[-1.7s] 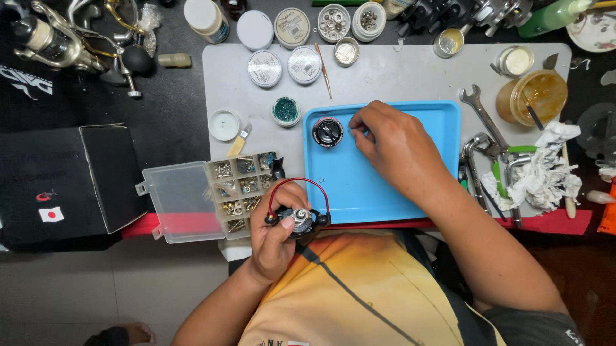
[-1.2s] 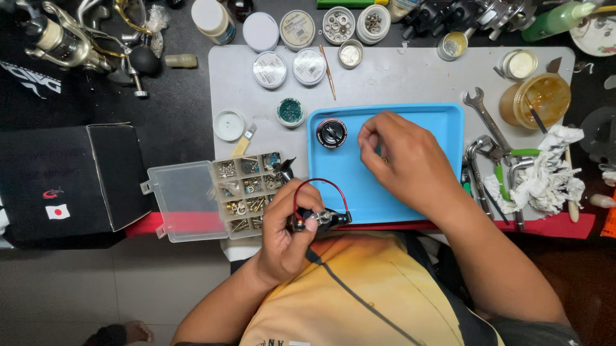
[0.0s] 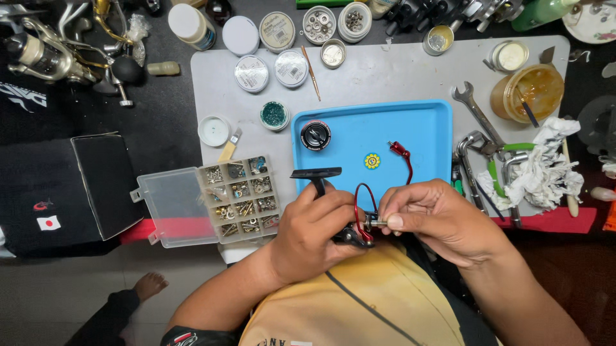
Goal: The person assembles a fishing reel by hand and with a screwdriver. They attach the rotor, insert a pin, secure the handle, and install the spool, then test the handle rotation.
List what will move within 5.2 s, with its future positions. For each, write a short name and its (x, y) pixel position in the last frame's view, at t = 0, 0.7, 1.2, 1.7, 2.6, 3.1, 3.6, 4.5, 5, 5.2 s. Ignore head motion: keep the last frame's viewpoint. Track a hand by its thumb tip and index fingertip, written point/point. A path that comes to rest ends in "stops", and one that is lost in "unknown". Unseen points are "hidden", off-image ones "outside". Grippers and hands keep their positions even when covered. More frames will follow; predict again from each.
black spinning reel body with red bail: (348, 229) (359, 224) (364, 227) (373, 221) (380, 222) (381, 223) (380, 221) (277, 213) (341, 206) (348, 202)
black and red spool with blue line: (315, 136) (315, 136) (315, 136) (315, 136) (315, 136) (315, 136) (315, 136) (367, 128) (404, 164) (395, 169)
small metal shaft fitting: (381, 223) (392, 221) hidden hidden (399, 216) (401, 216) (402, 216) (298, 195) (368, 192) (372, 189)
left hand: (375, 231)/(361, 222) (365, 224)/(373, 221) (398, 223)/(375, 229) (401, 216)/(386, 227) (398, 207)/(387, 222) (401, 209)/(390, 222) (400, 211)/(387, 220) (306, 237)/(269, 181) (366, 232)/(340, 175) (373, 228)/(349, 173)
right hand: (388, 223)/(388, 219) (403, 222)/(402, 220) (397, 234)/(404, 228) (395, 231)/(401, 225) (398, 221)/(402, 218) (398, 225)/(404, 218) (398, 225)/(402, 217) (386, 117)/(383, 117) (424, 150)/(417, 155) (414, 158)/(410, 161)

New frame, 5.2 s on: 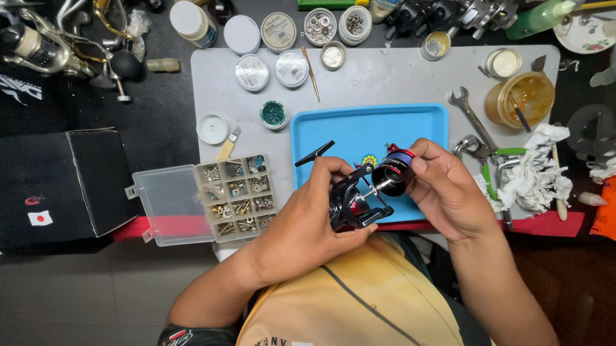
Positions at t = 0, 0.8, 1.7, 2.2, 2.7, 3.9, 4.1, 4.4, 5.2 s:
black spinning reel body with red bail: (349, 203) (360, 202) (355, 217) (353, 219) (355, 212) (376, 217) (369, 212) (382, 206) (367, 207)
black and red spool with blue line: (395, 172) (392, 190) (392, 221) (387, 225) (391, 214) (412, 220) (403, 210) (405, 206) (399, 211)
left hand: (373, 229)/(350, 174) (387, 224)/(369, 176) (388, 250)/(383, 201) (384, 247)/(373, 217) (390, 239)/(380, 198) (416, 243)/(391, 218) (403, 233)/(390, 195) (396, 222)/(388, 188) (399, 232)/(384, 204)
right hand: (414, 161)/(410, 164) (401, 199)/(410, 178) (413, 252)/(419, 220) (418, 251)/(403, 223) (416, 223)/(404, 193) (434, 213)/(434, 206) (428, 200)/(425, 194) (420, 184)/(417, 222) (424, 201)/(409, 202)

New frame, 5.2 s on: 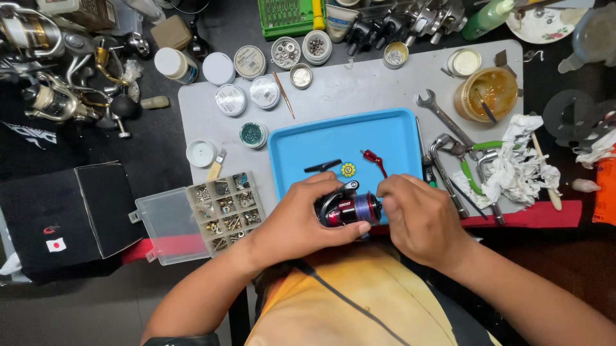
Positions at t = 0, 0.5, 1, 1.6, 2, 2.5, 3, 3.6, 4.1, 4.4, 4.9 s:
black spinning reel body with red bail: (335, 208) (348, 204) (337, 209) (346, 209) (332, 212) (334, 215) (299, 202) (303, 195) (319, 201) (305, 191) (309, 197)
black and red spool with blue line: (364, 209) (368, 203) (363, 208) (365, 205) (359, 208) (359, 215) (300, 164) (292, 156) (325, 173) (307, 162) (314, 168)
red reel handle with black knob: (379, 164) (379, 164) (379, 164) (379, 164) (379, 164) (379, 164) (379, 164) (346, 208) (352, 208) (344, 204) (359, 195)
left hand: (365, 229)/(352, 203) (359, 219)/(353, 190) (365, 228)/(350, 197) (357, 225)/(346, 193) (361, 228)/(345, 197) (361, 233)/(348, 201) (271, 219)/(322, 184) (295, 172)/(330, 171) (346, 199)/(338, 186) (333, 187)/(328, 178) (331, 200)/(327, 186)
right hand: (386, 197)/(378, 200) (378, 186)/(389, 220) (387, 187)/(387, 207) (374, 185)/(383, 221) (385, 184)/(383, 212) (371, 208)/(375, 215) (383, 170)/(386, 157) (359, 214)/(347, 198) (348, 218)/(362, 222) (354, 218)/(349, 210) (381, 186)/(381, 189)

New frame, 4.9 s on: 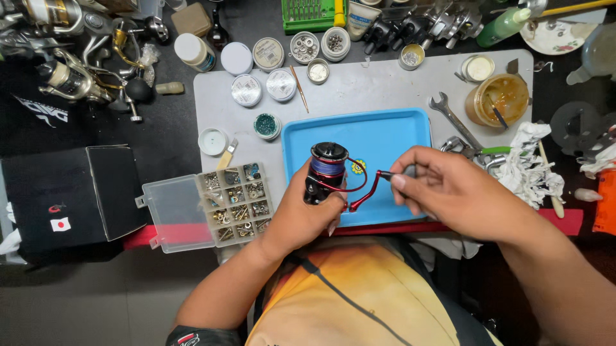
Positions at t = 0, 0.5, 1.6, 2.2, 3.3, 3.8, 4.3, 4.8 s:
black spinning reel body with red bail: (321, 189) (312, 186) (326, 184) (328, 196) (325, 216) (409, 176) (385, 194) (388, 192)
black and red spool with blue line: (328, 161) (318, 157) (337, 159) (338, 172) (323, 184) (416, 141) (383, 169) (389, 165)
red reel handle with black knob: (372, 190) (356, 225) (368, 186) (367, 226) (307, 278) (360, 178) (339, 189) (346, 198)
left hand: (343, 193)/(340, 180) (334, 192)/(332, 179) (344, 195)/(347, 177) (358, 204)/(350, 176) (323, 229)/(370, 218) (326, 182)/(335, 152) (325, 184)/(315, 178) (334, 207)/(332, 212)
right hand: (394, 182)/(393, 185) (375, 255)/(377, 260) (387, 188)/(389, 179) (365, 226)/(351, 239) (401, 204)/(388, 221) (433, 226)/(422, 252) (414, 230)/(403, 259) (422, 227)/(412, 257)

